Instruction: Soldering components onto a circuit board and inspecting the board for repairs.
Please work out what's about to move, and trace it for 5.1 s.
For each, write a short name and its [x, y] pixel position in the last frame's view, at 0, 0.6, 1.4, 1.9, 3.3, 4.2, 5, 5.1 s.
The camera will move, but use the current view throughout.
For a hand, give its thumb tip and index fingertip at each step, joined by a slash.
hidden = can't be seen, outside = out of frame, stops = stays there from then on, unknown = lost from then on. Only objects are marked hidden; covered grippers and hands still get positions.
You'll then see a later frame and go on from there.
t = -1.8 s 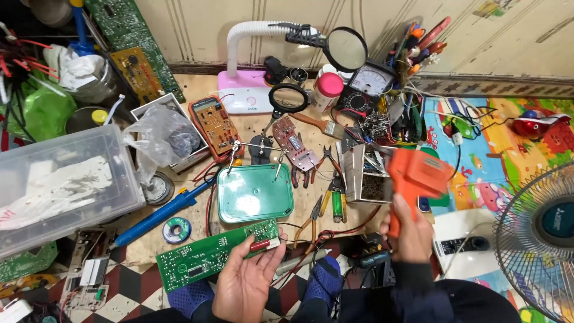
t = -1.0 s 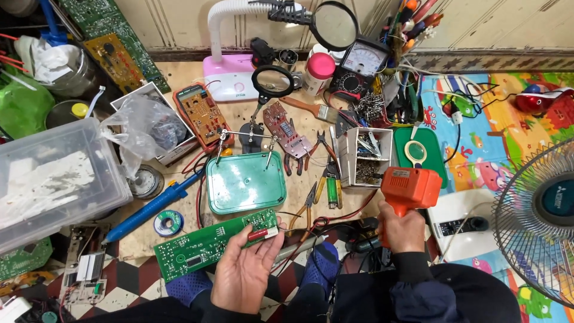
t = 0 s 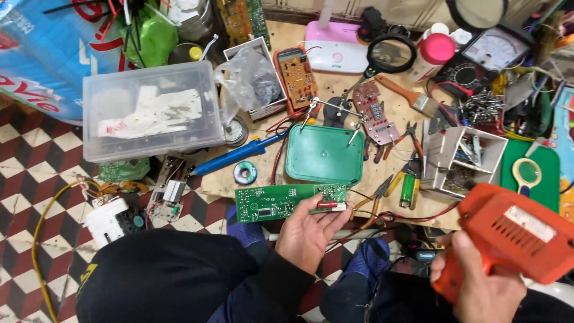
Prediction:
orange soldering gun: [511, 237] [435, 259] [419, 251] [415, 250] [408, 247] stops
left hand: [316, 196]/[319, 196] [303, 196]/[311, 191] [303, 196]/[312, 191] [304, 199]/[308, 200] stops
right hand: [458, 229]/[443, 241] [382, 259]/[384, 256] [370, 254]/[375, 260] [368, 254]/[378, 251] [365, 253]/[374, 251] [365, 254]/[373, 254] [366, 254]/[372, 255] [367, 254]/[378, 253]

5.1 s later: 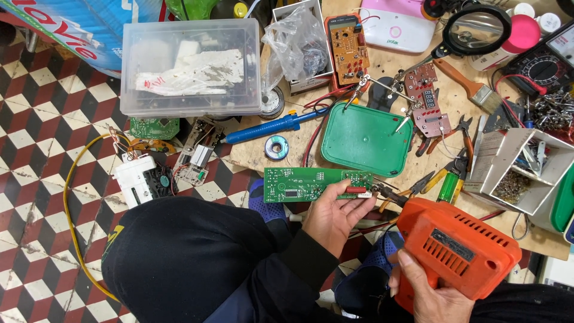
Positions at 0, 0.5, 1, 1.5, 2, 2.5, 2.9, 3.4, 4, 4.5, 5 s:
orange soldering gun: [455, 249] [452, 249] [453, 249] [474, 252] [476, 250] [475, 252] [467, 251] [464, 251] [459, 253] stops
right hand: [404, 249]/[416, 250] [402, 249]/[406, 254] [402, 251]/[403, 257] [422, 249]/[425, 240] [422, 246]/[426, 238] [421, 247]/[426, 240] [413, 249]/[419, 247] [409, 251]/[410, 254] [404, 252]/[406, 255] [404, 252]/[407, 263] [404, 251]/[409, 259]

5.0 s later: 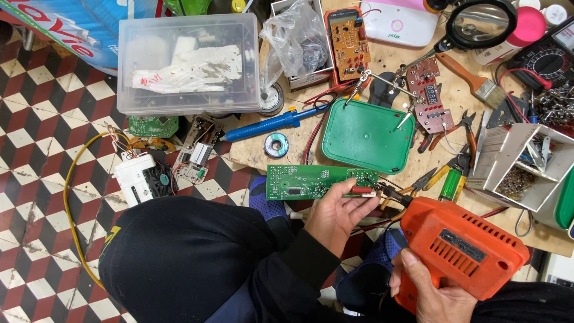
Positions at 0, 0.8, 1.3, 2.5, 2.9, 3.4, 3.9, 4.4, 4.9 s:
orange soldering gun: [460, 249] [465, 250] [462, 249] [462, 249] [462, 249] [463, 249] [461, 249] [470, 253] [484, 252]
left hand: [351, 180]/[349, 178] [347, 180]/[351, 175] [351, 179]/[351, 180] [346, 181]/[352, 176] [347, 181]/[348, 179] [347, 182]/[351, 178] [345, 182]/[352, 177] [346, 179]/[351, 174] [353, 180]/[360, 182]
right hand: [405, 248]/[410, 257] [408, 249]/[405, 253] [407, 247]/[410, 258] [408, 248]/[409, 261] [407, 248]/[405, 272] [408, 250]/[409, 255] [406, 249]/[405, 266] [414, 250]/[419, 248] [432, 248]/[434, 239]

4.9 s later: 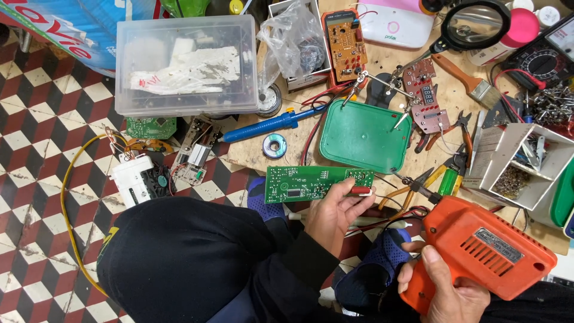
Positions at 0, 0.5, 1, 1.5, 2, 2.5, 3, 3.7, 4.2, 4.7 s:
long green and tan circuit board: [319, 184] [322, 186] [364, 228] [379, 234] [386, 242] [393, 248] [395, 248] [400, 249] [325, 186] [307, 187]
orange soldering gun: [481, 250] [485, 250] [488, 249] [488, 246] [483, 245] [481, 243] [478, 242] [476, 241] [491, 258] [466, 271]
left hand: [351, 180]/[358, 183] [357, 208]/[361, 185] [371, 208]/[369, 176] [376, 217]/[373, 178] [388, 216]/[371, 174] [377, 215]/[375, 177] [371, 212]/[374, 177] [374, 212]/[375, 179] [353, 196]/[367, 188] [335, 184]/[342, 177]
right hand: [429, 247]/[431, 238] [433, 245]/[435, 236] [437, 244]/[433, 239] [436, 243]/[437, 234] [432, 243]/[435, 231] [432, 244]/[428, 237] [429, 244]/[431, 243] [429, 242]/[426, 246] [436, 254]/[430, 245] [399, 260]/[397, 264]

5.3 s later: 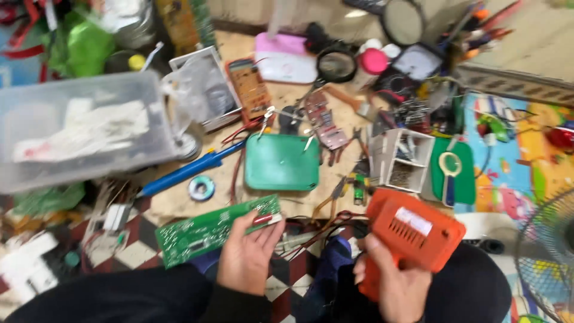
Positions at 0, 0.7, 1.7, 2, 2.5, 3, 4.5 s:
long green and tan circuit board: [219, 231] [245, 213] stops
orange soldering gun: [412, 233] [453, 187] [392, 237] [380, 235] [374, 233] [370, 231] [369, 231]
left hand: [253, 213]/[260, 212] [274, 201]/[280, 198] [268, 200]/[275, 197] [269, 200]/[274, 198] stops
right hand: [371, 237]/[362, 246] [421, 189]/[417, 201] [351, 251]/[357, 244] [339, 248]/[342, 252] [337, 247]/[342, 249] [333, 244]/[338, 249] [333, 246]/[338, 245]

